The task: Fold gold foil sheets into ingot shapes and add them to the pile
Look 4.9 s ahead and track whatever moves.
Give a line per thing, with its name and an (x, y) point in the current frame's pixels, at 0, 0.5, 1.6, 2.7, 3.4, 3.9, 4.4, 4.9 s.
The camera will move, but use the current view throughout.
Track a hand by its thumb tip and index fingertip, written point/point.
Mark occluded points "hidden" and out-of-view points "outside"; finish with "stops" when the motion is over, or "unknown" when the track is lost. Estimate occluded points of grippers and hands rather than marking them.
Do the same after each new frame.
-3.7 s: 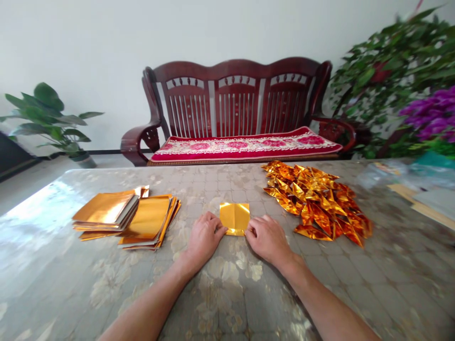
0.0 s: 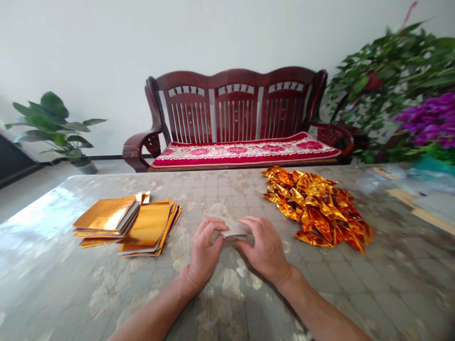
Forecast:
gold foil sheet with white backing: (234, 232) (236, 227) (234, 227) (235, 227) (240, 248) (236, 253) (234, 245) (235, 240)
left hand: (221, 232)/(227, 232) (230, 241)/(233, 240) (227, 233)/(228, 234) (218, 251)/(224, 244) (225, 231)/(235, 225) (223, 231)/(235, 226) (232, 258)/(234, 241) (229, 254)/(233, 245)
right hand: (240, 237)/(240, 223) (243, 236)/(243, 239) (245, 232)/(246, 235) (249, 231)/(246, 222) (246, 236)/(238, 239) (241, 238)/(235, 240) (244, 244)/(239, 241) (251, 247)/(238, 241)

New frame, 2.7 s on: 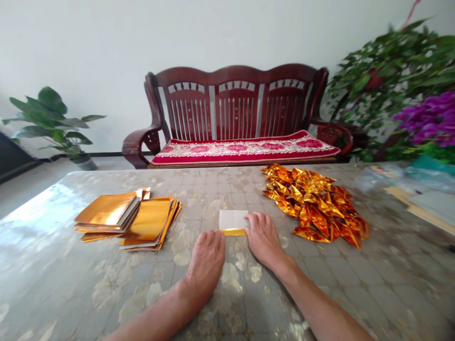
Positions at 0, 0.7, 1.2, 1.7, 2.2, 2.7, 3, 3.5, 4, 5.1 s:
gold foil sheet with white backing: (234, 223) (239, 243) (235, 247) (233, 240) (234, 235) (232, 235) (235, 235) (231, 231) stops
left hand: (218, 246)/(223, 239) (224, 227)/(234, 221) (223, 226)/(235, 222) (231, 253)/(233, 236) (228, 248)/(232, 240) (229, 248)/(231, 236) (228, 239)/(228, 241) (221, 230)/(222, 235) (220, 232)/(219, 234) (216, 232)/(215, 231)
right hand: (248, 227)/(245, 218) (245, 231)/(237, 235) (240, 234)/(234, 236) (243, 239)/(238, 237) (249, 242)/(237, 236) (240, 234)/(237, 235) (241, 244)/(240, 231) (242, 225)/(238, 228) (246, 228)/(242, 231) (245, 226)/(246, 231)

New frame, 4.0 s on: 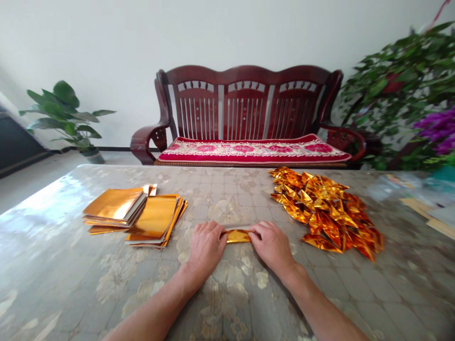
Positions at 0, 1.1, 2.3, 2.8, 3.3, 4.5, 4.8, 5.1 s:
left hand: (226, 233)/(225, 236) (222, 233)/(221, 232) (226, 232)/(227, 235) (233, 251)/(238, 236) (237, 263)/(238, 238) (226, 240)/(229, 240) (233, 241)/(230, 247) (224, 235)/(226, 231)
right hand: (252, 232)/(249, 234) (252, 230)/(252, 234) (253, 229)/(254, 230) (254, 229)/(255, 229) (245, 232)/(251, 231) (245, 236)/(245, 244) (241, 245)/(242, 243) (240, 241)/(241, 245)

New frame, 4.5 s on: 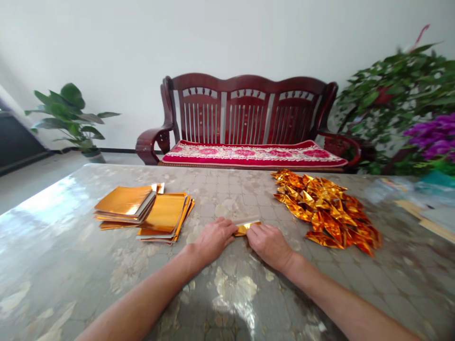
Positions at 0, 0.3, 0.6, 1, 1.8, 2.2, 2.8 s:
left hand: (234, 237)/(236, 237) (241, 237)/(237, 243) (231, 231)/(234, 228) (233, 230)/(233, 235) stops
right hand: (252, 233)/(252, 240) (249, 241)/(250, 239) (248, 237)/(248, 241) (245, 240)/(248, 242) (247, 236)/(245, 241) (248, 234)/(244, 237) (243, 237)/(246, 242)

